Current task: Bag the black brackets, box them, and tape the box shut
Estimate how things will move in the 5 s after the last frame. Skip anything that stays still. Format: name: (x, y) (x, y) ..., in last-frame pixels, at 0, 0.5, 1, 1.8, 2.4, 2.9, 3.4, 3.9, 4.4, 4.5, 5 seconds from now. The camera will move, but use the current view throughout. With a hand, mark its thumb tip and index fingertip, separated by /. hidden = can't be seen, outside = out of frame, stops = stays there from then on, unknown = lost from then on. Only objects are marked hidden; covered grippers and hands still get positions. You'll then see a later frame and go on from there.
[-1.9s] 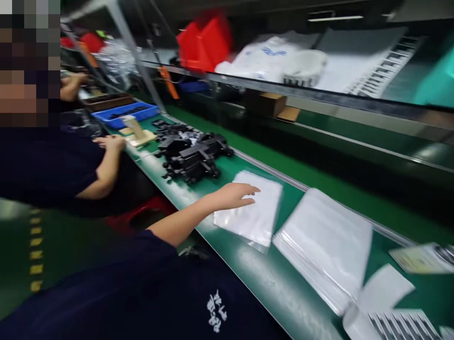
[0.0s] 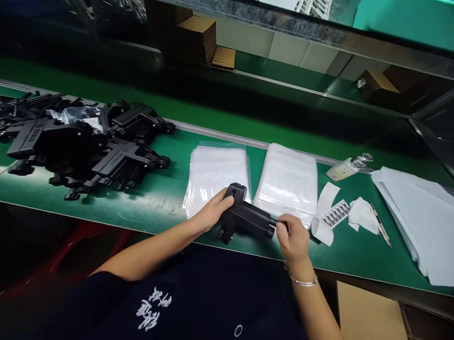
black plastic bracket: (243, 216) (257, 213) (250, 223) (240, 205) (235, 203) (226, 187) (257, 213) (263, 213) (250, 209) (248, 209) (228, 214)
left hand: (235, 199)/(239, 195) (240, 221)/(252, 210) (242, 208)/(243, 195) (226, 193)/(229, 185) (222, 195)/(225, 183) (205, 168)/(217, 174) (248, 220)/(253, 180) (248, 228)/(260, 191) (228, 198)/(240, 195) (227, 194)/(240, 196) (231, 187)/(240, 195)
right hand: (275, 220)/(274, 220) (282, 221)/(288, 212) (285, 234)/(279, 225) (270, 209)/(265, 211) (263, 206)/(261, 201) (234, 235)/(228, 223) (275, 203)/(260, 201) (277, 219)/(265, 209) (275, 211)/(271, 201) (270, 211)/(269, 201) (238, 227)/(247, 206)

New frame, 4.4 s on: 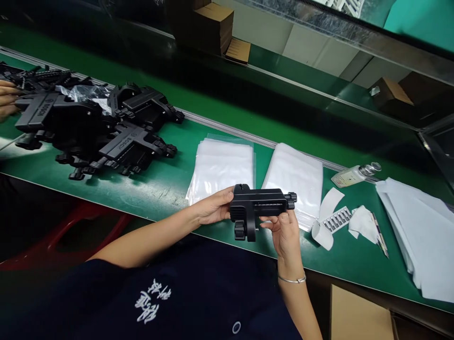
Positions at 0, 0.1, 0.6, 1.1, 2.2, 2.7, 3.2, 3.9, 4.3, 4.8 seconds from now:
black plastic bracket: (255, 207) (253, 207) (232, 209) (225, 192) (225, 193) (225, 193) (225, 193) (225, 193) (232, 204) (233, 208)
strip of barcode labels: (338, 221) (338, 221) (338, 221) (338, 221) (338, 272) (334, 257) (328, 241) (325, 237) (325, 232) (325, 232)
small barcode sticker: hidden hidden hidden hidden (322, 276) (330, 270) (332, 261) (329, 257) (271, 217) (239, 212)
left hand: (236, 193)/(247, 192) (235, 189)/(246, 192) (237, 182)/(245, 192) (231, 176)/(227, 164) (326, 272)/(326, 266) (333, 269)/(335, 265) (333, 262)/(328, 256) (282, 228)/(286, 217) (224, 191)/(232, 181) (228, 201)/(237, 191)
right hand: (281, 210)/(277, 200) (277, 211)/(275, 200) (243, 223)/(254, 203) (349, 237)/(344, 236) (344, 289)/(340, 289) (344, 275)/(337, 268) (336, 267)/(336, 262) (326, 258)/(324, 249) (280, 216)/(277, 221) (244, 209)/(243, 219)

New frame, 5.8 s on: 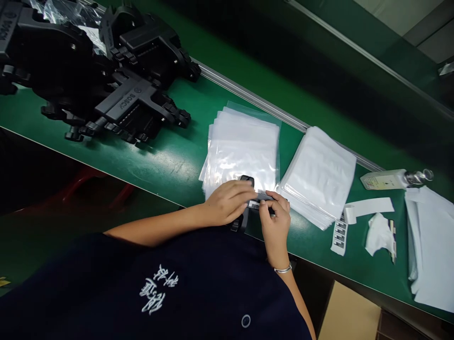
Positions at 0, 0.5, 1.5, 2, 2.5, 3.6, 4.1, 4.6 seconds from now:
black plastic bracket: (253, 199) (258, 204) (293, 205) (301, 221) (304, 254) (292, 213) (308, 189) (274, 190)
clear plastic bag: (243, 161) (243, 161) (240, 171) (241, 174) (244, 177) (269, 174) (283, 162) (267, 177)
left hand: (246, 203)/(258, 195) (246, 216)/(252, 216) (240, 233)/(249, 211) (237, 205)/(230, 208) (249, 202)/(249, 204) (301, 217)/(311, 212) (323, 212)/(335, 211) (328, 270)/(340, 277)
right hand: (262, 201)/(259, 209) (270, 216)/(275, 196) (310, 216)/(303, 203) (313, 228)/(303, 211) (304, 241)/(284, 219) (286, 220)/(295, 216) (308, 218)/(315, 213) (283, 207)/(281, 195)

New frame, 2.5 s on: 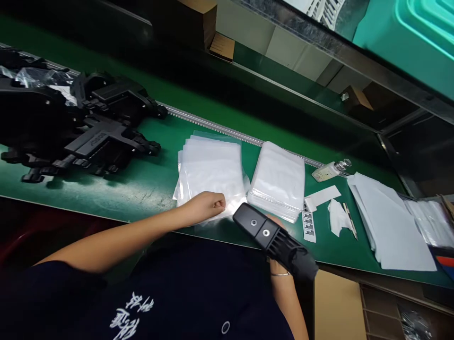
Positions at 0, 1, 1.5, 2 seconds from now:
black plastic bracket: (273, 240) (255, 206) (261, 183) (237, 190)
clear plastic bag: (216, 189) (235, 181) (245, 170) (235, 184)
left hand: (221, 208)/(222, 210) (259, 205)/(267, 200) (273, 197)/(282, 195) (287, 242)/(298, 247)
right hand: (270, 228)/(254, 217) (252, 214)/(260, 210) (269, 207)/(275, 203) (249, 203)/(246, 195)

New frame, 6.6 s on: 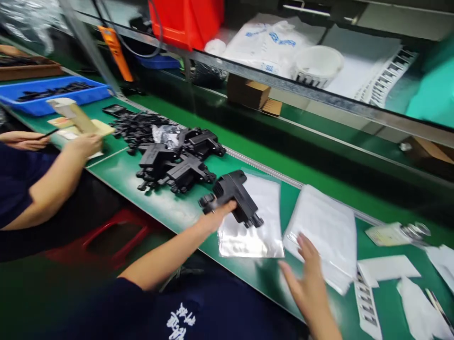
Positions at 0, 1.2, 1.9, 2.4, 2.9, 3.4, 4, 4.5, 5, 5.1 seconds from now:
black plastic bracket: (233, 195) (311, 274) (288, 267) (281, 249) (276, 240) (278, 236) (275, 237) (276, 236) (269, 225) (288, 245)
left hand: (236, 201)/(235, 194) (297, 267)/(294, 243) (283, 245)/(281, 236) (270, 249)/(266, 224) (264, 220)/(265, 216) (268, 220)/(268, 213) (266, 218)/(267, 214) (265, 219)/(265, 213) (255, 199)/(262, 209) (278, 226)/(279, 213)
right hand: (272, 257)/(287, 230) (334, 297)/(336, 283) (321, 306)/(317, 287) (319, 263)/(301, 251) (301, 256)/(297, 248) (306, 252)/(301, 248) (301, 249)/(298, 242) (306, 250)/(293, 246) (287, 266)/(291, 242) (308, 252)/(303, 242)

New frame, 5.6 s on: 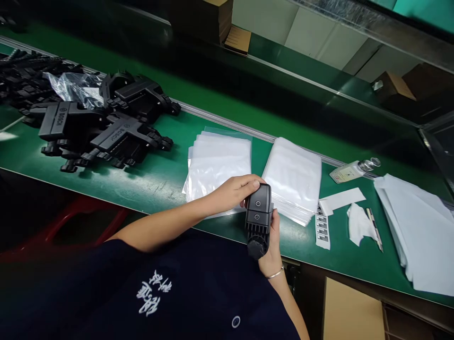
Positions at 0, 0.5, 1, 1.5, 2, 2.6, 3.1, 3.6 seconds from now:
black plastic bracket: (258, 219) (264, 210) (232, 206) (219, 187) (222, 188) stops
strip of barcode labels: (322, 229) (322, 229) (322, 229) (321, 227) (311, 236) (312, 245) (313, 240) (317, 237)
small barcode sticker: hidden hidden hidden hidden (309, 250) (311, 261) (314, 256) (330, 243)
left hand: (261, 182)/(266, 186) (247, 208)/(255, 188) (237, 181)/(249, 190) (222, 172)/(219, 165) (295, 240)/(299, 237) (300, 256)/(312, 249) (312, 253)/(313, 254) (309, 263)/(317, 234)
right hand: (274, 208)/(258, 200) (294, 221)/(284, 202) (237, 216)/(247, 204) (325, 225)/(324, 224) (322, 256)/(323, 260) (318, 269)/(319, 268) (318, 264)/(314, 260) (316, 262)/(326, 248)

